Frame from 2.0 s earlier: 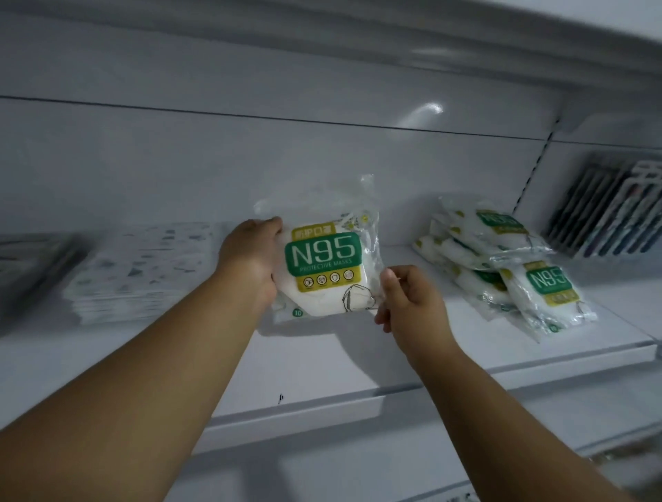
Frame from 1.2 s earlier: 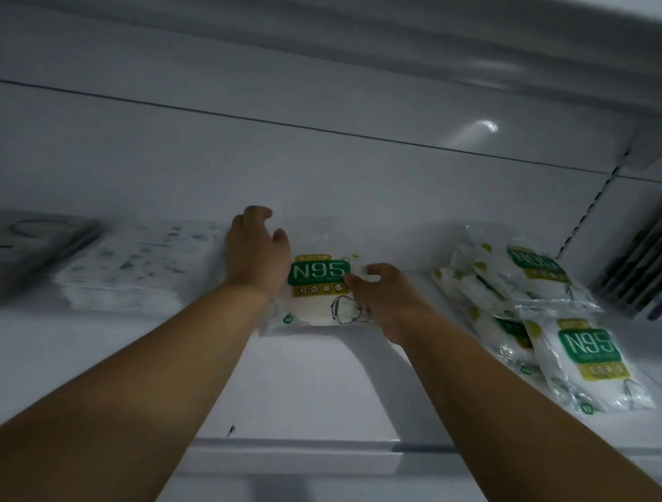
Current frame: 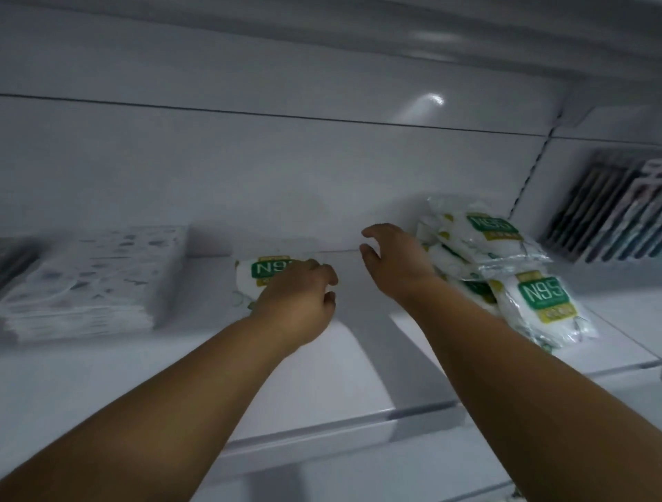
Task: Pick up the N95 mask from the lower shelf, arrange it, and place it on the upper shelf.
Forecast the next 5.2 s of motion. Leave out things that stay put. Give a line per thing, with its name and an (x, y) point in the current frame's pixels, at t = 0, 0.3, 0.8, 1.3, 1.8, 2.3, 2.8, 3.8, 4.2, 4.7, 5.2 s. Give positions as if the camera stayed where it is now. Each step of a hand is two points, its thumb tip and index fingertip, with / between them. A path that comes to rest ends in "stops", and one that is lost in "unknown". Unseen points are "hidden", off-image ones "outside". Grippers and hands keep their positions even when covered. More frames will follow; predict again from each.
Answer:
N95 mask pack: (491, 233) (503, 237) (475, 243) (403, 253) (384, 275) (337, 324) (325, 308) (364, 271) stops
left hand: (330, 286)/(335, 272) (404, 289)/(405, 276) (450, 227)/(462, 250) (371, 250)/(373, 247) (317, 317)/(319, 282) (290, 281)/(293, 282) (270, 241)/(280, 251) (299, 275)/(300, 276) (297, 275)/(302, 271) (343, 299)/(346, 298) (461, 281)/(455, 274)
right hand: (364, 244)/(363, 231) (443, 237)/(449, 213) (479, 234)/(478, 243) (447, 242)/(442, 270) (433, 280)/(428, 302) (391, 272)/(383, 289) (384, 298)/(374, 300) (395, 284)/(401, 276) (346, 288)/(339, 268) (378, 265)/(372, 245) (467, 264)/(472, 237)

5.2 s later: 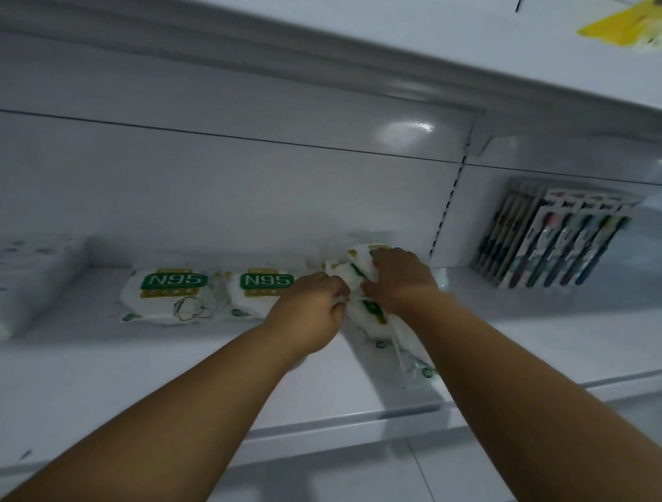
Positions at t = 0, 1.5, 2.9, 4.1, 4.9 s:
N95 mask pack: (381, 266) (142, 350) (127, 359) stops
N95 mask pack: (422, 347) (422, 347) (422, 347) (401, 323) (219, 319)
left hand: (341, 298)/(344, 291) (67, 315)/(73, 325) (169, 365)/(178, 357) (373, 346)/(345, 307) (182, 332)/(175, 309)
right hand: (363, 282)/(375, 256) (190, 296)/(192, 307) (230, 299)/(237, 298) (416, 295)/(437, 273) (292, 351)/(293, 359)

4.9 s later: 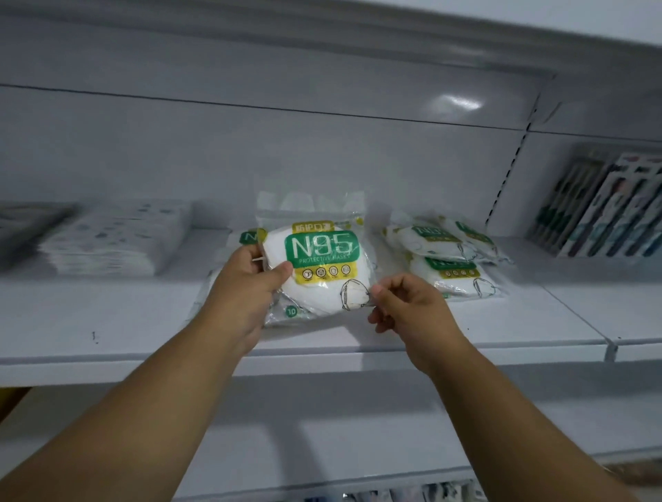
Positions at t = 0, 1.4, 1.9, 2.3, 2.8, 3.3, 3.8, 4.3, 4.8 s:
N95 mask pack: (322, 257) (351, 286) (343, 291) (349, 295) stops
N95 mask pack: (432, 239) (432, 239) (432, 239) (432, 239) (414, 240) (383, 229) (287, 265) (281, 257) (269, 222)
left hand: (290, 268)/(284, 250) (298, 281)/(294, 265) (295, 284)/(296, 271) (364, 272)/(369, 267) (433, 221)/(435, 238) (400, 243)/(383, 230) (238, 206)/(245, 213) (201, 178)/(212, 197) (240, 218)/(241, 211)
right hand: (375, 288)/(376, 295) (361, 279)/(384, 262) (332, 286)/(338, 280) (410, 267)/(415, 255) (442, 251)/(440, 251) (450, 217)/(442, 227) (313, 231)/(315, 238) (295, 233)/(299, 244) (273, 199)/(286, 221)

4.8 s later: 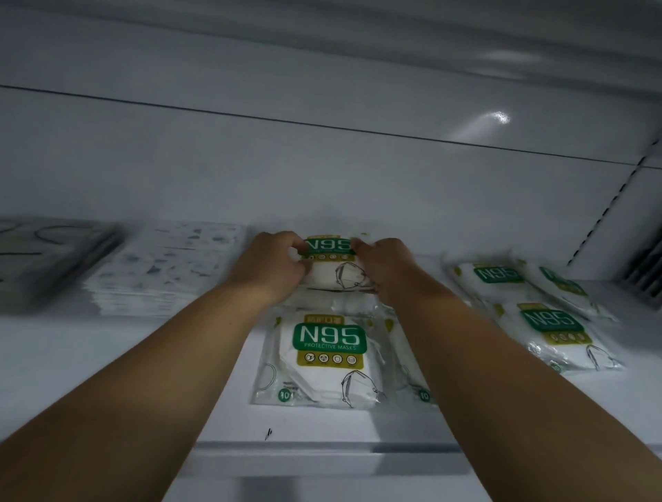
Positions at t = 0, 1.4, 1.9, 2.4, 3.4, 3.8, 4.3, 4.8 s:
N95 mask pack: (331, 255) (325, 268) stops
N95 mask pack: (562, 287) hidden (559, 285) (567, 286) (437, 327) (442, 338) (445, 269) (418, 270)
left hand: (311, 257)/(310, 248) (504, 300)/(512, 293) (554, 306)/(551, 295) (545, 288)/(560, 290) (407, 318)/(400, 298) (402, 301)/(407, 297) (378, 234)/(382, 247) (350, 275)/(350, 264)
right hand: (346, 234)/(357, 260) (549, 280)/(546, 276) (544, 294)/(548, 293) (585, 316)/(572, 317) (508, 279)/(504, 300) (534, 236)/(509, 283) (489, 279)/(492, 276) (446, 274)/(455, 280)

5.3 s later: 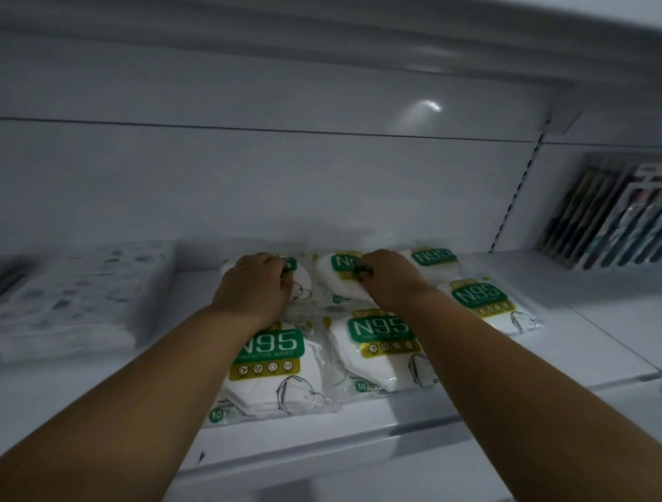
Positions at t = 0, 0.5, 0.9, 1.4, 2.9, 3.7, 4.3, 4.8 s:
N95 mask pack: (483, 302) (483, 302) (483, 302) (503, 292) (299, 326) (260, 347) (253, 344) (253, 344)
left hand: (289, 272)/(285, 264) (378, 284)/(383, 269) (416, 278)/(418, 268) (447, 253)/(426, 247) (231, 366)/(239, 336) (249, 349)/(262, 336) (341, 328)/(355, 318) (460, 303)/(465, 296)
right hand: (364, 270)/(358, 267) (417, 263)/(417, 254) (451, 263)/(465, 263) (485, 243)/(483, 231) (369, 295)/(367, 318) (280, 346)/(277, 345) (387, 278)/(384, 263) (442, 287)/(438, 264)

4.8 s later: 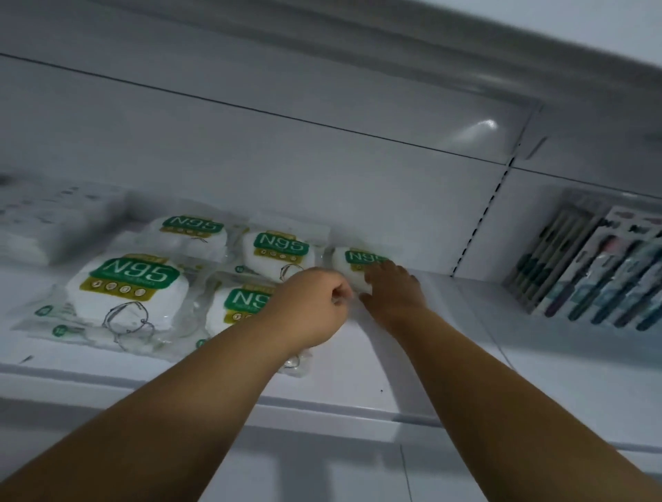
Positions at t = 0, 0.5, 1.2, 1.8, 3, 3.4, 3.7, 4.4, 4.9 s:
N95 mask pack: (367, 266) (389, 278) (312, 288) (214, 333) (253, 286) (261, 288) (267, 292) (243, 303) (221, 306)
left hand: (341, 296)/(353, 293) (379, 268)/(375, 277) (266, 292)/(268, 274) (168, 306)/(176, 294) (213, 220)/(211, 228) (231, 221)/(232, 231) (170, 215)/(181, 223) (160, 275)/(174, 270) (136, 279)/(147, 276)
right hand: (363, 289)/(368, 267) (405, 309)/(399, 303) (381, 302)/(369, 302) (296, 325)/(281, 350) (342, 318)/(333, 334) (301, 281)/(323, 277) (292, 287)/(318, 279) (227, 290)/(248, 285) (209, 279)/(232, 266)

